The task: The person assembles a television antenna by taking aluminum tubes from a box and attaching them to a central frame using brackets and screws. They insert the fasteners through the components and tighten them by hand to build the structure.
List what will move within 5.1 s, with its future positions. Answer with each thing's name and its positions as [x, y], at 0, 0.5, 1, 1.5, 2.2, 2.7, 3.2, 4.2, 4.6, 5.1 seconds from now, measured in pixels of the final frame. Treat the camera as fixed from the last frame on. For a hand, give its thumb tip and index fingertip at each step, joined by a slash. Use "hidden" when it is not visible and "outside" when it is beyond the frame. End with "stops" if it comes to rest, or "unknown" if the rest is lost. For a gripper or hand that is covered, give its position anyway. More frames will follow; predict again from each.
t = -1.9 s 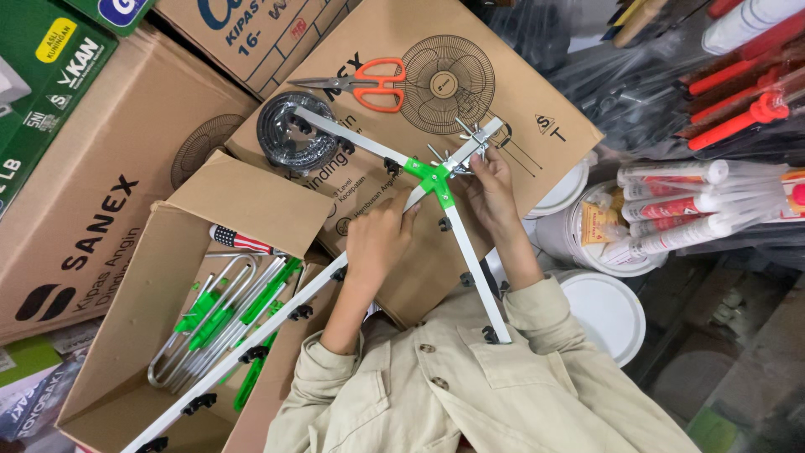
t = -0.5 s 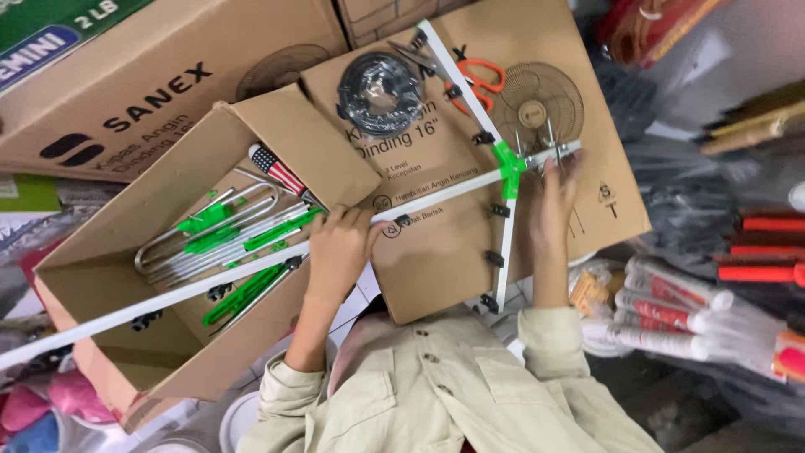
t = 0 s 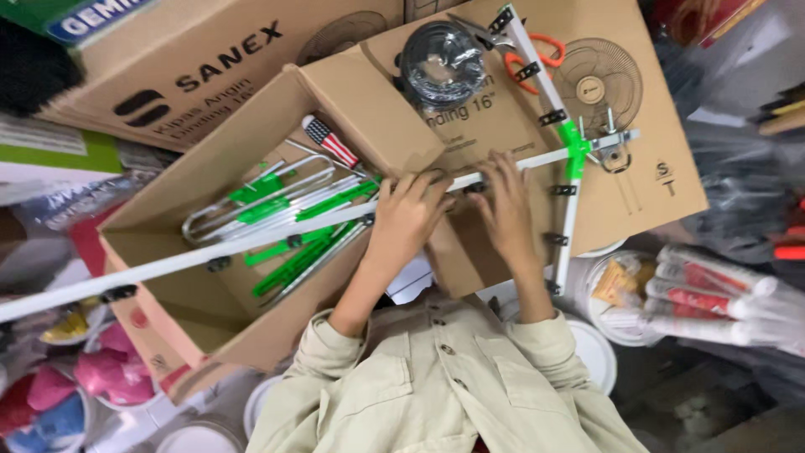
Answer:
antenna frame with green joint and black brackets: [362, 211] [319, 243] [275, 243] [213, 259] [224, 265] [261, 247] [288, 244] [347, 246] [332, 248] [357, 244]
left hand: [449, 205]/[447, 183] [297, 274]/[305, 233] [153, 314]/[153, 286] [100, 359]/[85, 330] [28, 343]/[47, 306] [105, 296]/[111, 282] [131, 315]/[133, 312] [177, 286]/[184, 281] [156, 299]/[175, 259] [2, 357]/outside
right hand: [472, 197]/[481, 166] [449, 203]/[473, 181] [333, 237]/[333, 214] [233, 279]/[236, 249] [235, 267]/[228, 247] [261, 261]/[255, 238] [291, 253]/[331, 226] [309, 259]/[339, 236] [321, 252]/[345, 234] [320, 259]/[358, 238]

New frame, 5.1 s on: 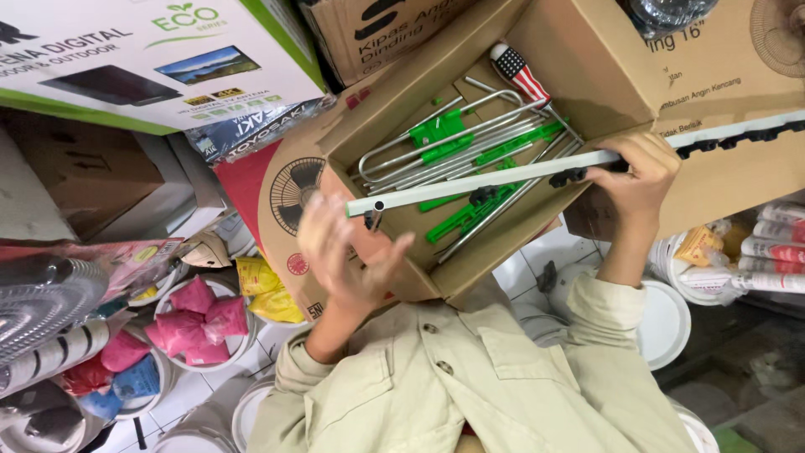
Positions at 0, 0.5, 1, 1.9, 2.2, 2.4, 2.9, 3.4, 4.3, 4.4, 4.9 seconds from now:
antenna frame with green joint and black brackets: [619, 152] [616, 150] [615, 154] [623, 163] [625, 162] [627, 166] [626, 166] [629, 166] [634, 165] [635, 167] [641, 171]
straight aluminum tube: hidden hidden hidden hidden [669, 198] [644, 151] [644, 145] [655, 178] [680, 184] [682, 178] [681, 170]
left hand: [407, 228]/[344, 219] [411, 202]/[394, 187] [409, 206]/[396, 190] [404, 210]/[397, 189] [401, 208]/[390, 191] [399, 210]/[364, 182] [453, 243]/[451, 214] [428, 200]/[427, 187] [442, 203]/[438, 189] stops
right hand: [575, 169]/[605, 150] [517, 227]/[524, 214] [496, 221]/[478, 210] [540, 240]/[528, 227] [773, 199]/[754, 171] [748, 131]/[729, 98] [653, 151]/[656, 106] [701, 188]/[722, 132] [795, 195]/outside [795, 188]/outside [714, 171]/[772, 126]

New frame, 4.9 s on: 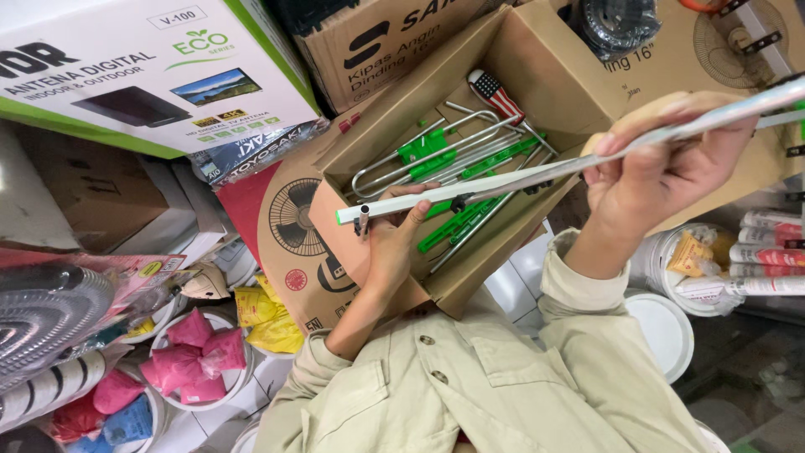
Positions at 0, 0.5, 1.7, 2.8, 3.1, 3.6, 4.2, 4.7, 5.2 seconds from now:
straight aluminum tube: [623, 148] [622, 151] [627, 136] [529, 162] [542, 161] [606, 174] [634, 177] [610, 148] [610, 159]
right hand: [646, 144]/[690, 107] [638, 156]/[663, 112] [690, 113]/[649, 108] [467, 211]/[508, 192] [472, 210]/[511, 196] [586, 181]/[606, 154] [658, 178]/[666, 134] [490, 200]/[499, 182] [479, 203]/[490, 188]

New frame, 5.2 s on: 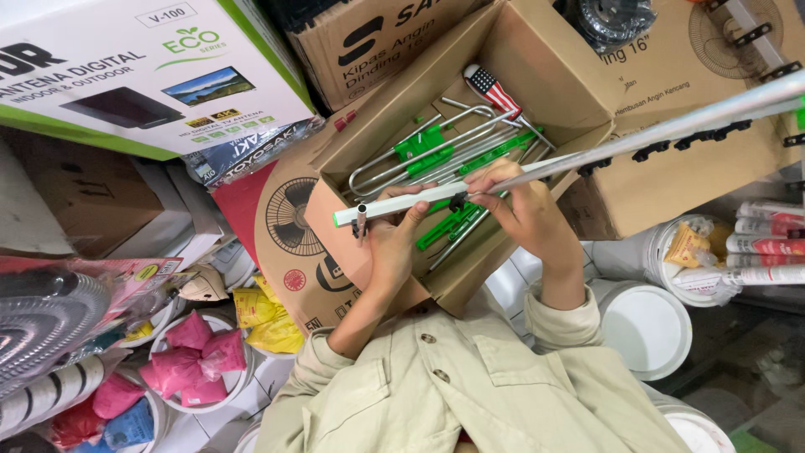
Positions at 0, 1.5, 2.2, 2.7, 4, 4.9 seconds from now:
straight aluminum tube: [606, 151] [540, 105] [558, 114] [535, 111] [536, 107] [518, 111]
left hand: [425, 202]/[419, 191] [424, 202]/[416, 191] [426, 206]/[415, 195] [429, 207]/[420, 196] [426, 202]/[419, 191] [461, 216]/[436, 174]
right hand: [474, 199]/[485, 183] [465, 193]/[475, 176] [468, 196]/[479, 184] [478, 189]/[483, 175] [477, 183]/[473, 168] [474, 176]/[474, 162]

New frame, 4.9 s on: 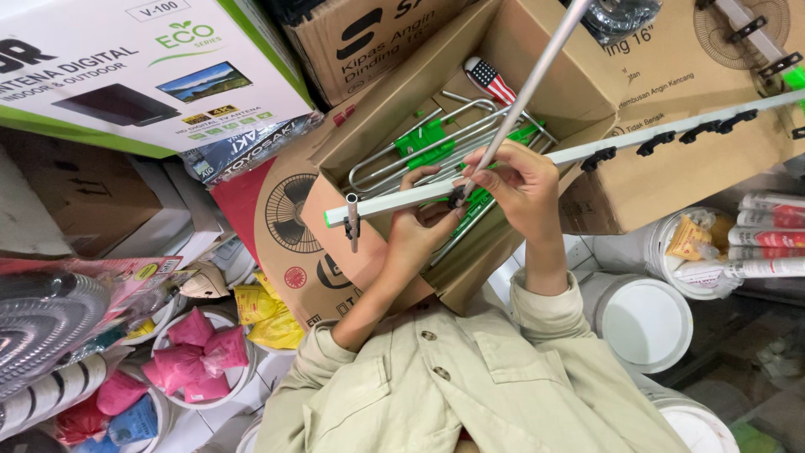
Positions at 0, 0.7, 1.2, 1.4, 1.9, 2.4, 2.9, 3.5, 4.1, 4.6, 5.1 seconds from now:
straight aluminum tube: [519, 106] [566, 114] [597, 126] [558, 113] [583, 117] [588, 120] [581, 117] [516, 97] [515, 91] [494, 89] [466, 113]
left hand: [461, 214]/[436, 171] [438, 200]/[434, 180] [438, 206]/[432, 187] [439, 205]/[434, 187] [441, 204]/[435, 191] [439, 204]/[430, 192] [436, 202]/[428, 191] [439, 201]/[430, 190] [442, 202]/[435, 191] [444, 204]/[436, 195] [434, 198]/[426, 190]
right hand: [475, 173]/[474, 159] [475, 191]/[479, 176] [469, 194]/[487, 183] [469, 183]/[487, 175] [476, 197]/[486, 178] [472, 196]/[480, 181] [465, 196]/[489, 174] [469, 176]/[462, 166] [494, 154]/[474, 157] [498, 135]/[474, 156] [494, 168]/[478, 189]

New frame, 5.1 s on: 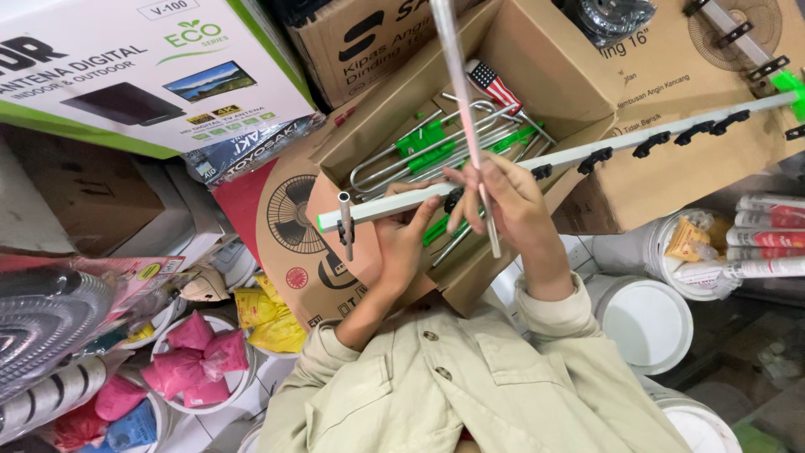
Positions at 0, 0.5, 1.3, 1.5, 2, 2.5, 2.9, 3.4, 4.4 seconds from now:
straight aluminum tube: [465, 113] [606, 150] [622, 193] [620, 185] [593, 148] [523, 111] [523, 112] [532, 159] [553, 129]
left hand: [434, 199]/[426, 190] [436, 202]/[425, 194] [436, 203]/[426, 195] [436, 204]/[426, 194] [437, 203]/[427, 194] [437, 204]/[428, 191] [438, 203]/[429, 190] [438, 180]/[428, 171] [435, 168]/[427, 161]
right hand: [492, 167]/[477, 188] [489, 218]/[492, 202] [558, 231]/[565, 219] [555, 226]/[564, 215] [481, 210]/[482, 198] [458, 208]/[467, 191] [455, 219]/[468, 188] [450, 213]/[466, 178] [472, 183]/[466, 180]

